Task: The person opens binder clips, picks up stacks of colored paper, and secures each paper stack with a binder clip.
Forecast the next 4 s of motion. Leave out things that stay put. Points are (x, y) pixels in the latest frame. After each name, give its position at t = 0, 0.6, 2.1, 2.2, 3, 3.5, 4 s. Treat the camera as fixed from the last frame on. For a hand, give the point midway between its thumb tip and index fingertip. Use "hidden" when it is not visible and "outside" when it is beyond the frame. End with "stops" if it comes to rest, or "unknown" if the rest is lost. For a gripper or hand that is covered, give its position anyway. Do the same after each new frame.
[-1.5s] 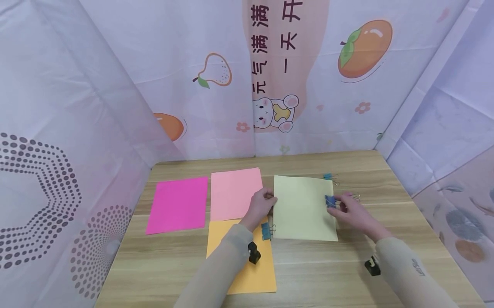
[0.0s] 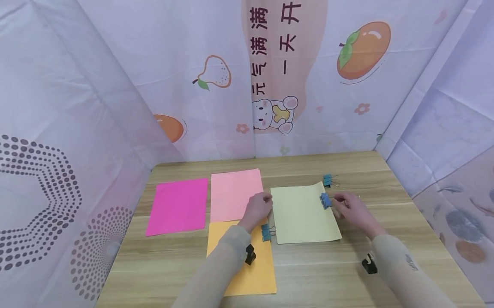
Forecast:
left hand: (270, 201) (255, 197) (232, 205) stops
right hand: (333, 201) (339, 205) (346, 207) (347, 207) (348, 206) (354, 203) (359, 202)

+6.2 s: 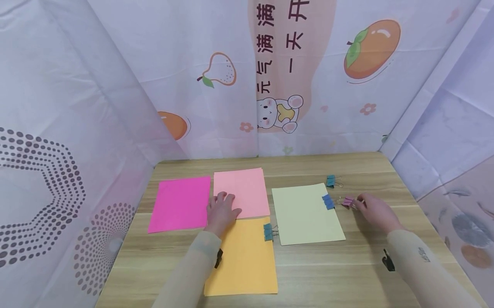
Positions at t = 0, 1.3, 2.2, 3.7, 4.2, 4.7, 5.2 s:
right hand: (357, 205) (359, 209) (359, 211) (359, 220) (361, 220) (364, 218) (366, 214)

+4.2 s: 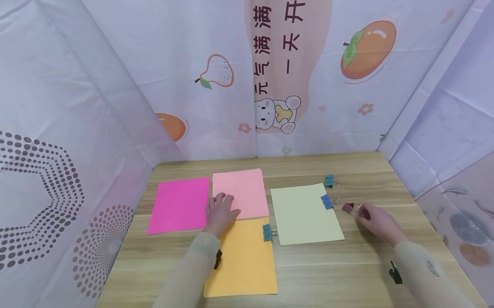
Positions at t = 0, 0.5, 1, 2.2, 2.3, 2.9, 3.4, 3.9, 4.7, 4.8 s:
right hand: (359, 220) (363, 218) (364, 214) (357, 215) (357, 216) (354, 218) (352, 218) (350, 218) stops

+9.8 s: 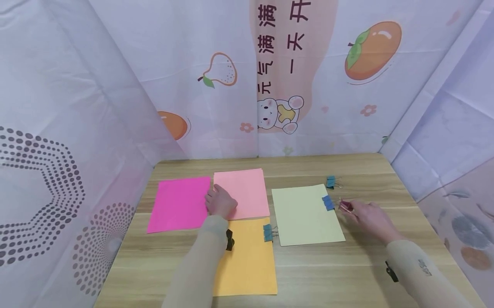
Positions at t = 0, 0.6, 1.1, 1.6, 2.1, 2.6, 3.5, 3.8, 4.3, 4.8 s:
pink binder clip: (345, 205) (346, 207) (347, 209) (346, 209) (346, 210) (345, 210) (341, 208) (338, 207) (333, 206) (326, 204)
light pink paper stack: (241, 193) (241, 192) (245, 193) (244, 191) (246, 197) (246, 196) (242, 183) (239, 180) (243, 182) (249, 187)
left hand: (219, 194) (220, 195) (225, 202) (222, 200) (218, 200) (218, 202) (216, 191) (213, 188) (217, 189) (222, 192)
right hand: (349, 214) (350, 215) (351, 219) (350, 219) (351, 220) (348, 220) (344, 216) (342, 217) (337, 215) (330, 211)

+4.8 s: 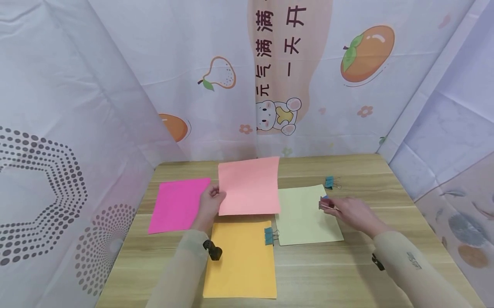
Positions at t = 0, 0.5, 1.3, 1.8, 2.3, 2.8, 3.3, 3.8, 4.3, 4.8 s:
pink binder clip: (324, 204) (318, 199) (308, 191) (301, 186) (299, 184) (296, 185) (293, 187) stops
light pink paper stack: (249, 187) (251, 189) (253, 193) (255, 194) (257, 196) (259, 198) (260, 199) stops
left hand: (222, 193) (224, 194) (226, 194) (229, 195) (231, 196) (233, 196) stops
right hand: (328, 211) (326, 209) (311, 197) (305, 193) (304, 192) (300, 193) (296, 194) stops

